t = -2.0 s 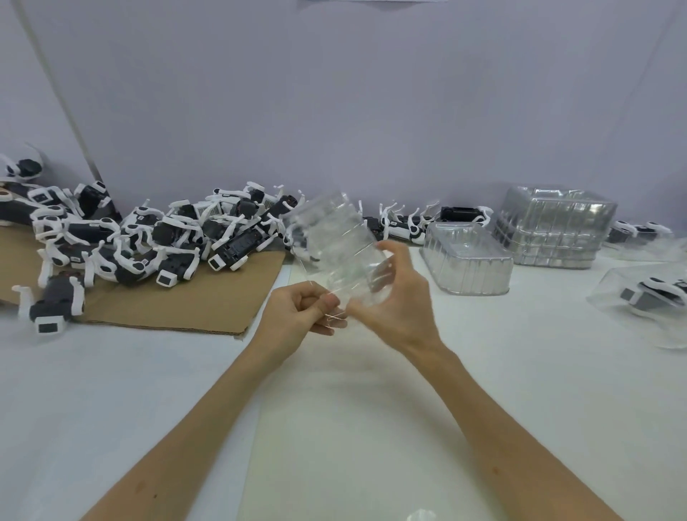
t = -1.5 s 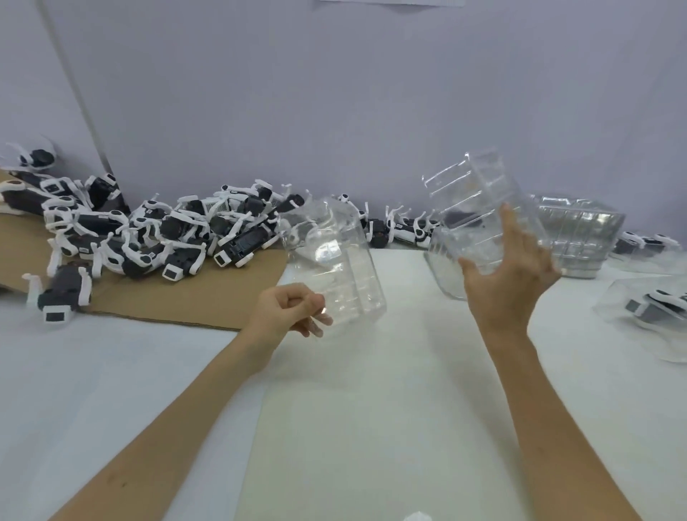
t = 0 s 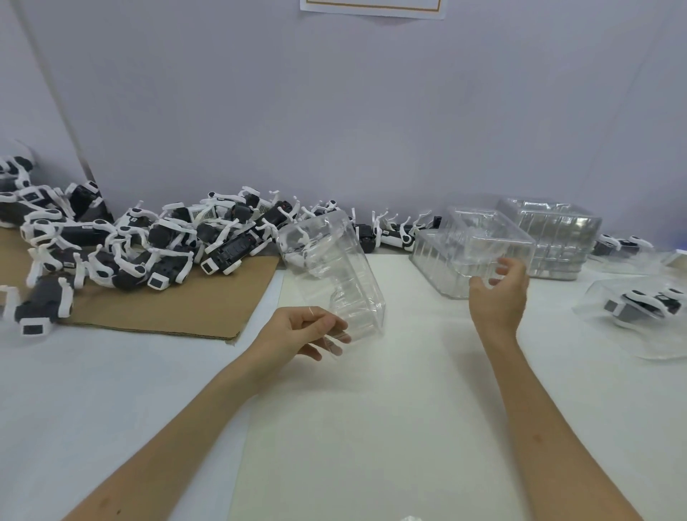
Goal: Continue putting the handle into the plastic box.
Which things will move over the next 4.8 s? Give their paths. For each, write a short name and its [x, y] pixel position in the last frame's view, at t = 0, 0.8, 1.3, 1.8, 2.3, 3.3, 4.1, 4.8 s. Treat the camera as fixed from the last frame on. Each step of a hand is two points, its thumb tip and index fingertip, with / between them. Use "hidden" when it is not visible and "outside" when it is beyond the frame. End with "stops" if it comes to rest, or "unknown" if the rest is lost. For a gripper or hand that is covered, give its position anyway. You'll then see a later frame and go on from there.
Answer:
clear plastic tray: [331, 275] [310, 265] [314, 268] [312, 318] [335, 328] [353, 329] stops
clear plastic tray: [331, 273] [313, 263] [429, 214] [435, 229] [370, 258] [360, 281] [434, 192] [458, 240]
clear plastic tray: [483, 242] [456, 251] stops
left hand: [335, 314]/[345, 325] [331, 308]/[325, 316] [278, 273]/[292, 300] [267, 286]/[285, 298] [286, 312]/[268, 289] [334, 327]/[332, 304] [339, 330]/[332, 314] [338, 329]/[334, 314]
right hand: [475, 278]/[499, 258] [332, 309]/[337, 301] [437, 240]/[452, 221] [435, 223]/[434, 204] [343, 331]/[329, 321] [366, 275]/[380, 242] [474, 185]/[481, 199] [429, 256]/[432, 246]

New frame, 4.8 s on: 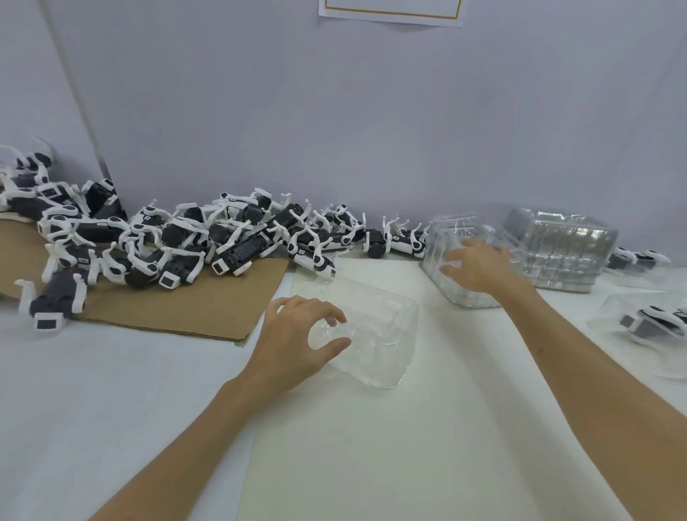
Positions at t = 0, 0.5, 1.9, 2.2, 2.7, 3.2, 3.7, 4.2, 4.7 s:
clear plastic tray: [363, 331] [363, 331] [375, 352] [370, 352] [376, 355] [375, 358] [377, 359] [372, 353] [373, 350]
black and white robot dog toy: [311, 259] [311, 257] [380, 279] [379, 279] [447, 269] [385, 265] [374, 306] [370, 314] [369, 320]
black and white robot dog toy: hidden hidden [329, 284] [349, 293] stops
left hand: [349, 335]/[345, 320] [333, 315]/[333, 318] [337, 317]/[335, 333] [330, 318]/[328, 331] [337, 318]/[333, 334] [327, 318]/[319, 274] [337, 322]/[335, 268] [329, 320]/[345, 283] [332, 316]/[345, 293]
right hand: [441, 263]/[443, 254] [318, 269]/[341, 239] [408, 300]/[391, 272] [383, 301]/[379, 277] [457, 253]/[434, 254] [387, 276]/[390, 249] [383, 292]/[369, 288] [385, 319]/[358, 296] [377, 302]/[372, 280]

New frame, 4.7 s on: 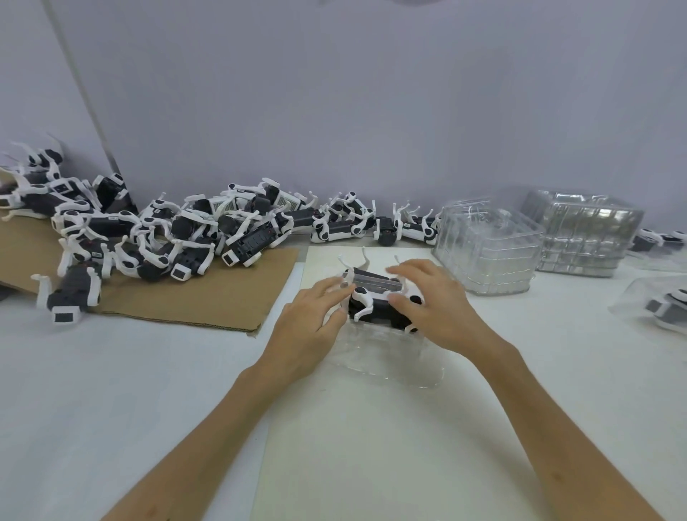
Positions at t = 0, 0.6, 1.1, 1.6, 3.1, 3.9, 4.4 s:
clear plastic tray: [386, 338] [372, 286] [374, 288] [366, 291] [366, 290] [373, 306] [390, 366]
black and white robot dog toy: [382, 308] [374, 278] [374, 284] [363, 282] [363, 284] [373, 295] [376, 337]
left hand: [343, 305]/[356, 282] [344, 292]/[321, 260] [357, 322]/[328, 261] [341, 295]/[317, 263] [348, 314]/[312, 258] [338, 299]/[316, 272] [344, 303]/[338, 320]
right hand: [389, 291]/[384, 268] [410, 277]/[413, 241] [413, 295]/[423, 233] [405, 290]/[416, 234] [394, 301]/[407, 248] [404, 284]/[407, 256] [378, 328]/[370, 324]

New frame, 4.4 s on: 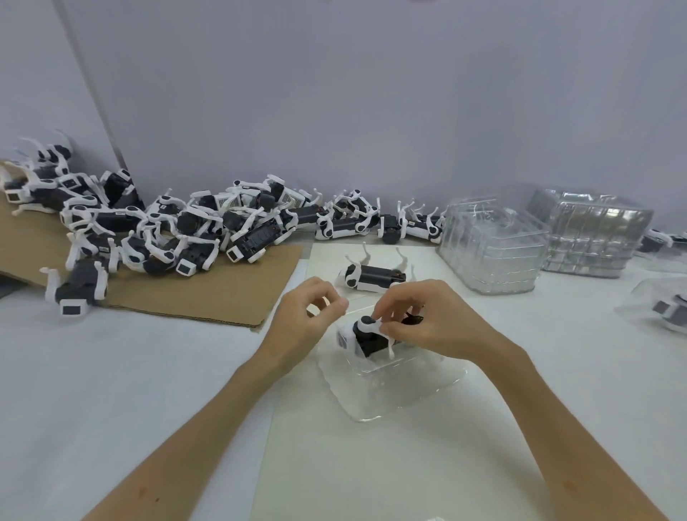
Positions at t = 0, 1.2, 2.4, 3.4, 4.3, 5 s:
clear plastic tray: [392, 363] [634, 315] stops
clear plastic tray: [495, 235] [495, 235] [492, 236] [372, 226] [370, 303] [381, 316]
black and white robot dog toy: [378, 334] [633, 299] stops
black and white robot dog toy: [376, 276] [376, 276] [376, 276] [376, 276] [376, 276] [434, 292]
left hand: [347, 299]/[340, 316] [338, 302]/[350, 305] [344, 309]/[355, 316] [298, 250]/[277, 233] [331, 292]/[328, 265] [339, 294]/[336, 271]
right hand: [381, 325]/[373, 321] [414, 298]/[425, 270] [494, 246]/[491, 240] [416, 290]/[398, 271] [424, 294]/[425, 259] [479, 268]/[475, 268]

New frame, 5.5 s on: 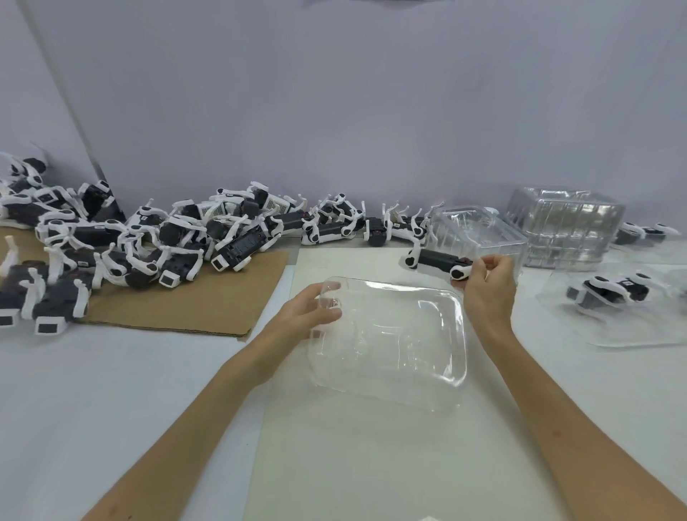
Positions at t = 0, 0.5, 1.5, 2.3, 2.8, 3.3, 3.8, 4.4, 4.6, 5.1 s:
clear plastic tray: [389, 338] [377, 338] [377, 338] [377, 338] [381, 343] [368, 330] [351, 284] [348, 283] [350, 293] [334, 296]
black and white robot dog toy: [440, 262] [372, 259] [387, 234] [382, 297] [376, 313] [366, 309] [352, 280] [349, 277] [350, 287] [339, 284]
left hand: [339, 308]/[345, 284] [334, 289]/[296, 233] [325, 287]/[325, 278] [328, 301]/[334, 285] [327, 306]/[344, 293] [313, 296]/[315, 303] [336, 301]/[298, 249] [340, 297]/[290, 249] [312, 277]/[293, 260] [306, 283]/[274, 259]
right hand: [482, 259]/[480, 261] [433, 240]/[426, 246] [414, 255]/[423, 225] [408, 271]/[425, 298] [392, 291]/[404, 306] [415, 274]/[417, 296] [390, 277]/[397, 238] [386, 275]/[401, 242] [389, 272]/[393, 255] [393, 296]/[374, 272]

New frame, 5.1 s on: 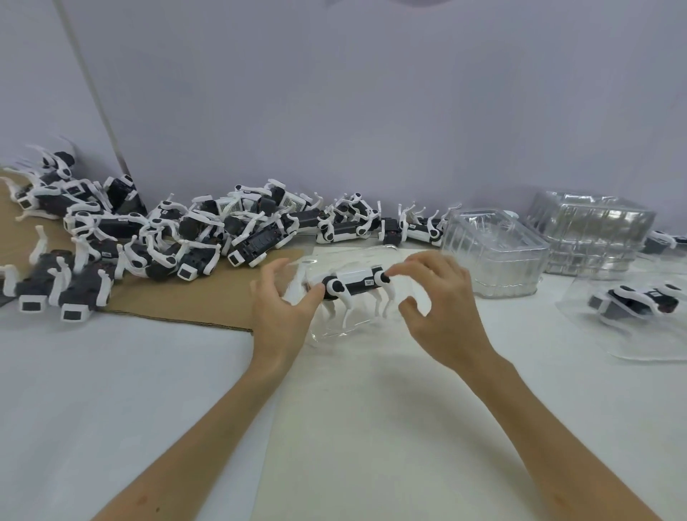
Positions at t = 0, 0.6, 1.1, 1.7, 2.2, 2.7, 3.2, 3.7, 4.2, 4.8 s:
clear plastic tray: [349, 295] [359, 296] [356, 295] [364, 320] [391, 321] [469, 322] [565, 324] [641, 322] stops
clear plastic tray: [496, 244] [496, 244] [496, 244] [496, 244] [496, 244] [496, 244] [496, 244] [496, 244] [496, 244] [491, 200]
black and white robot dog toy: [354, 284] [361, 286] [357, 283] [359, 306] [386, 304] [461, 307] [553, 304] [633, 303] stops
left hand: [321, 281]/[290, 256] [336, 293]/[307, 255] [329, 285]/[300, 257] [316, 288]/[307, 273] [333, 296]/[333, 276] [318, 294]/[320, 272] [321, 295]/[325, 273] [320, 296]/[323, 274] [320, 298]/[326, 279] [325, 303]/[336, 298]
right hand: [408, 298]/[390, 273] [370, 349]/[345, 318] [362, 337]/[345, 314] [358, 319]/[356, 316] [374, 305]/[374, 278] [333, 331]/[340, 272] [455, 283]/[469, 276] [525, 283]/[528, 286] [489, 252]/[502, 228] [491, 214]/[495, 206]

